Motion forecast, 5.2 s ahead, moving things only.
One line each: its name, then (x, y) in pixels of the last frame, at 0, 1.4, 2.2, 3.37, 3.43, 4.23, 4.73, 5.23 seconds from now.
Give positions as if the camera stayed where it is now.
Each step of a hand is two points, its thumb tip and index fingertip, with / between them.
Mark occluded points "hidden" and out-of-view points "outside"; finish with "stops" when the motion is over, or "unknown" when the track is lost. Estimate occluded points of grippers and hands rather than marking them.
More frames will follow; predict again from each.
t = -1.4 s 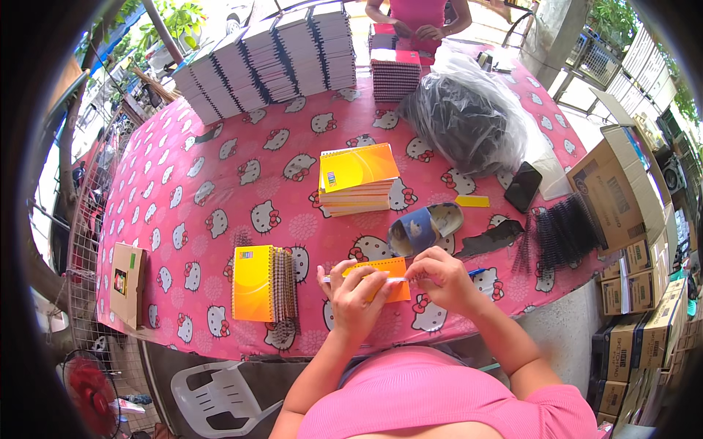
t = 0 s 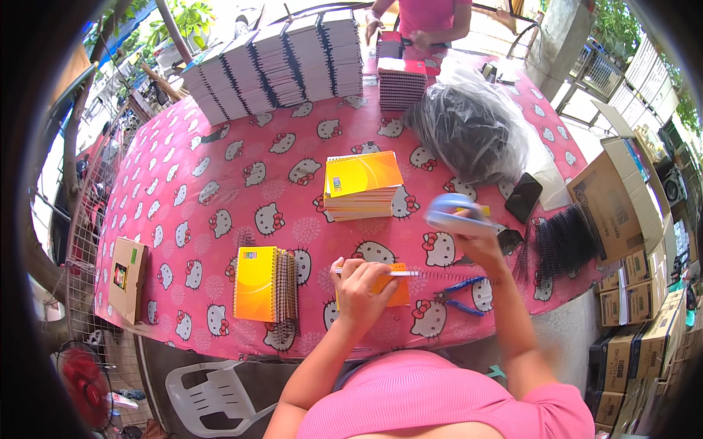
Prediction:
blue slide sandal: (461, 216) (432, 220) (436, 239) stops
blue-handled pliers: (459, 295) (459, 295) (458, 299) (447, 306) (468, 305) stops
yellow-orange notebook: (376, 274) (386, 272) (351, 278) (252, 281) stops
yellow-orange notebook: (393, 292) (393, 292) (393, 292) (393, 292) (393, 292) (377, 277) stops
black spiral coil: (445, 275) (390, 273) (371, 278) (231, 279) stops
black spiral coil: hidden hidden hidden hidden hidden (473, 260) (442, 277) (428, 281)
left hand: (393, 280)/(388, 273) (353, 279)/(352, 267) (360, 305)/(364, 292) (226, 302)/(231, 302) (230, 303)/(233, 301) (386, 279)/(387, 276) (393, 285)/(394, 278) (395, 287)/(394, 276)
right hand: (445, 244)/(446, 221) (451, 241)/(451, 223) (457, 315)/(461, 286) (444, 303)/(455, 282) (431, 293)/(444, 276) (469, 250)/(474, 243) (439, 283)/(433, 276) (420, 285)/(417, 279)

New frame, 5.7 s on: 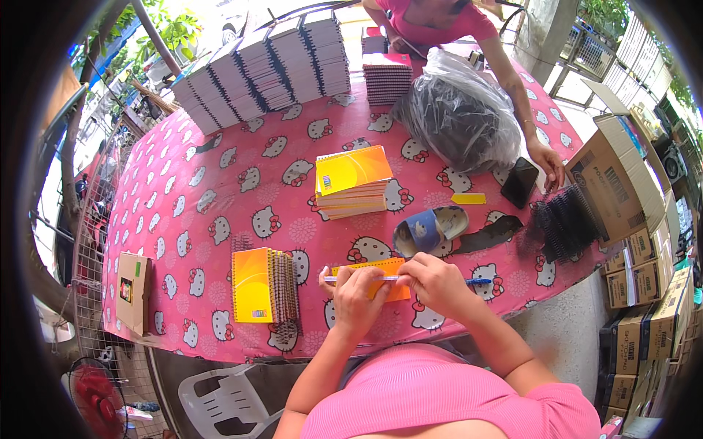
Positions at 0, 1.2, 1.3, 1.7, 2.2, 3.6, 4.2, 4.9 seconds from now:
blue slide sandal: (431, 230) (435, 211) (489, 235) (441, 235) (391, 251) (434, 234) stops
blue-handled pliers: (472, 285) (472, 285) (472, 285) (472, 285) (472, 285) (407, 301) (465, 299) (465, 299)
yellow-orange notebook: (366, 279) (381, 271) (379, 273) (377, 274) (370, 273) (355, 270) (246, 281) (246, 281)
yellow-orange notebook: (382, 269) (382, 269) (382, 269) (382, 269) (382, 269) (382, 269) (396, 271) (369, 275)
black spiral coil: (417, 278) (438, 276) (439, 274) (420, 278) (409, 275) (358, 268) (262, 276) (262, 276)
left hand: (387, 284)/(380, 276) (395, 277)/(390, 265) (395, 279)/(388, 265) (380, 281)/(375, 264) (351, 275)/(348, 258) (344, 291)/(335, 286) (246, 251)/(232, 224) (389, 276)/(390, 267)
right hand: (400, 282)/(406, 271) (449, 231)/(450, 212) (448, 240)/(442, 224) (426, 254)/(421, 231) (399, 256)/(389, 238) (411, 310)/(407, 292) (409, 273)/(420, 260) (494, 210)/(494, 195)

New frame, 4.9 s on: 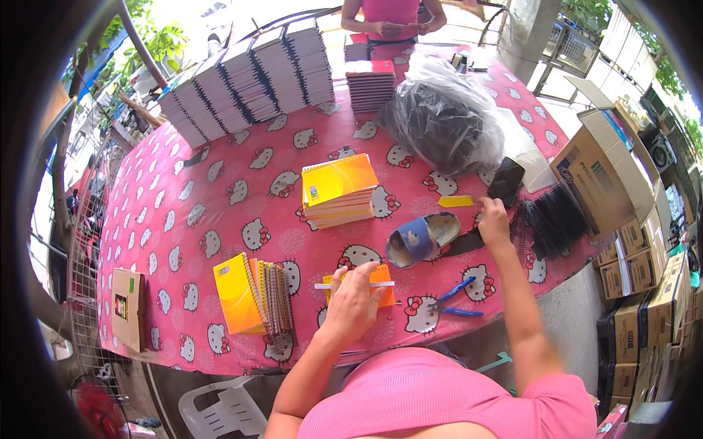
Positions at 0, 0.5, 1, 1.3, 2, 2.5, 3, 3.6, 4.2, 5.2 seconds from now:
blue slide sandal: (423, 238) (423, 238) (423, 238) (423, 238) (423, 238) (423, 238) (423, 238) (461, 241) (397, 251) (408, 236)
yellow-orange notebook: (355, 285) (352, 285) (358, 284) (357, 286) (354, 290) (354, 290) (355, 293) (361, 288) (365, 285) (369, 275)
black spiral coil: (491, 225) (457, 264) (489, 235) (455, 256) (416, 282) (410, 286) (424, 287) (427, 286) (407, 286) (374, 275)
left hand: (378, 284)/(378, 274) (377, 288)/(377, 282) (377, 286)/(376, 280) (376, 289)/(375, 282) (379, 290)/(373, 285) (375, 294)/(372, 286) (375, 296)/(369, 288) (383, 294)/(371, 287) (356, 289)/(343, 272) (348, 289)/(338, 281)
right hand: (480, 211)/(479, 196) (440, 254)/(441, 244) (505, 226)/(502, 217) (459, 261)/(449, 246) (410, 282)/(392, 274) (393, 286)/(397, 280) (458, 254)/(482, 229) (428, 256)/(419, 229) (397, 263)/(388, 239) (435, 244)/(432, 220)

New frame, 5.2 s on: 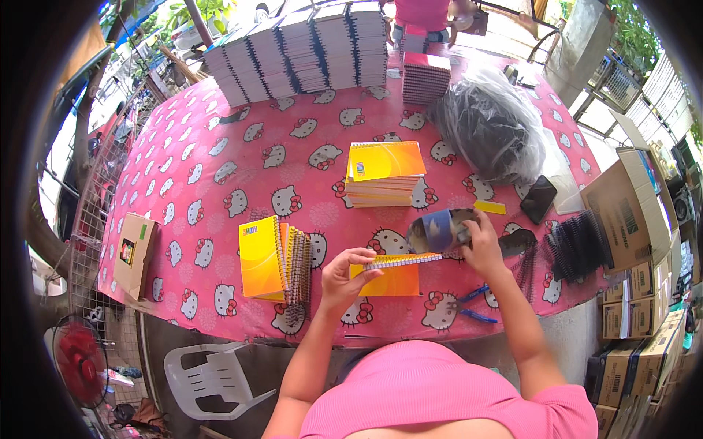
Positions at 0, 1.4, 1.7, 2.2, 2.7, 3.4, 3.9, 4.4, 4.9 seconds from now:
blue-handled pliers: (470, 306) (440, 315) stops
yellow-orange notebook: (402, 260) (258, 253) (262, 261) stops
yellow-orange notebook: (389, 282) (389, 282) (389, 282) (389, 282) (393, 268) (379, 267) (380, 271) (379, 269) (390, 269)
black spiral coil: (404, 262) (227, 250) (283, 260) stops
black spiral coil: hidden hidden hidden hidden hidden (535, 261) (443, 273) (440, 270) (453, 282)
left hand: (378, 270)/(370, 260) (224, 284)/(233, 295) (228, 283)/(234, 279) (212, 308)/(220, 286) (360, 275)/(331, 242) (392, 273)/(399, 265) (400, 276)/(395, 271) (397, 276)/(395, 266) (406, 278)/(404, 268)
right hand: (465, 244)/(467, 220) (434, 323)/(435, 302) (333, 241)/(332, 221) (324, 240)/(333, 224) (414, 272)/(426, 263) (521, 270)/(528, 264) (429, 273)/(424, 261) (417, 275)/(422, 257) (461, 241)/(461, 218)

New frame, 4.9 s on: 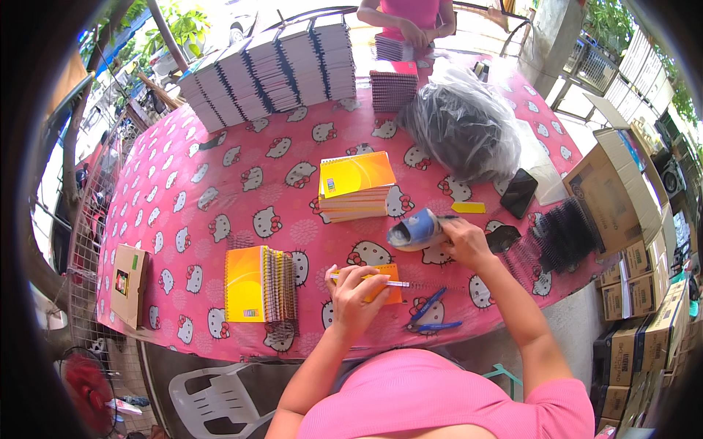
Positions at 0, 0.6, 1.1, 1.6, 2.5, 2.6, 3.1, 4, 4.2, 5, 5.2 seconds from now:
blue slide sandal: (421, 230) (405, 253) (389, 242) stops
yellow-orange notebook: (370, 281) (374, 273) (368, 275) (367, 271) (301, 309) (290, 313) (245, 285) stops
yellow-orange notebook: (386, 293) (386, 293) (386, 293) (386, 293) (386, 293) (386, 293) (386, 293) (374, 285) (364, 281) (352, 282) (352, 281)
black spiral coil: (434, 288) (426, 283) (399, 278) (374, 270) (300, 311) (291, 311) (267, 288) (262, 282) stops
black spiral coil: hidden hidden hidden hidden hidden hidden hidden hidden hidden (448, 265) (417, 277)
left hand: (386, 288)/(383, 279) (380, 280)/(372, 257) (349, 277)/(345, 262) (364, 279)/(362, 266) (309, 315)/(288, 304) (283, 323)/(263, 311) (211, 318)/(226, 299) (345, 297)/(317, 272) (364, 290)/(353, 264) (372, 285)/(367, 278) (375, 285)/(368, 279)
right hand: (440, 245)/(437, 222) (426, 252)/(424, 237) (401, 255)/(391, 238) (379, 283)/(380, 260) (311, 315)/(301, 304) (297, 319)/(282, 306) (254, 257)/(249, 235) (386, 284)/(403, 276) (378, 282)/(392, 276) (449, 268)/(440, 251) (403, 279)/(397, 268)

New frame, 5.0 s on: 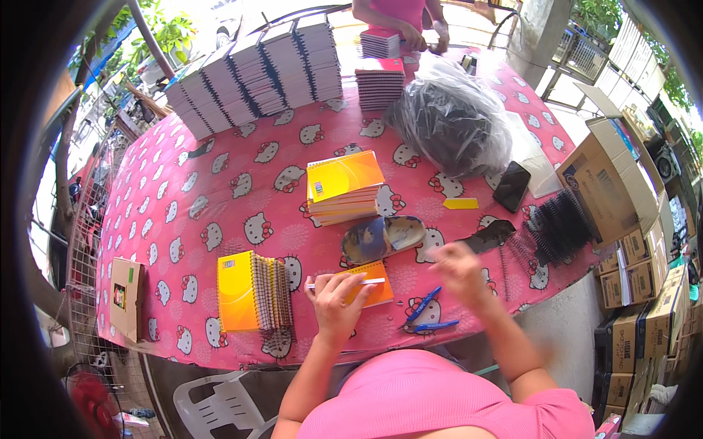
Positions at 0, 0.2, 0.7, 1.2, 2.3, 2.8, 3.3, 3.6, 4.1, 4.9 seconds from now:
blue slide sandal: (383, 238) (383, 238) (383, 238) (383, 238) (395, 255) (374, 249) (421, 243) stops
blue-handled pliers: (423, 316) (423, 316) (423, 316) (423, 316) (423, 316) (423, 316) (423, 316) (417, 313) (380, 303) (422, 318)
yellow-orange notebook: (347, 284) (347, 283) (348, 283) (351, 283) (359, 281) (357, 284) (351, 267) (350, 275) (349, 276) (234, 292)
black spiral coil: (445, 263) (414, 277) (409, 275) (406, 278) (405, 283) (395, 284) (360, 260) (367, 266) (362, 268) (260, 286)
left hand: (368, 287)/(363, 279) (371, 286)/(363, 280) (372, 287)/(365, 279) (368, 290)/(365, 278) (377, 289)/(364, 269) (337, 286)/(330, 269) (342, 282)/(334, 275) (359, 294)/(354, 292) (353, 294)/(349, 292) (217, 315)/(216, 317)
right hand: (445, 266)/(436, 250) (399, 280)/(392, 269) (396, 280)/(387, 272) (384, 284)/(389, 272) (417, 256)/(413, 238) (390, 269)/(382, 253) (440, 269)/(438, 241) (419, 323)/(416, 296) (381, 314)/(386, 289) (439, 256)/(441, 233)

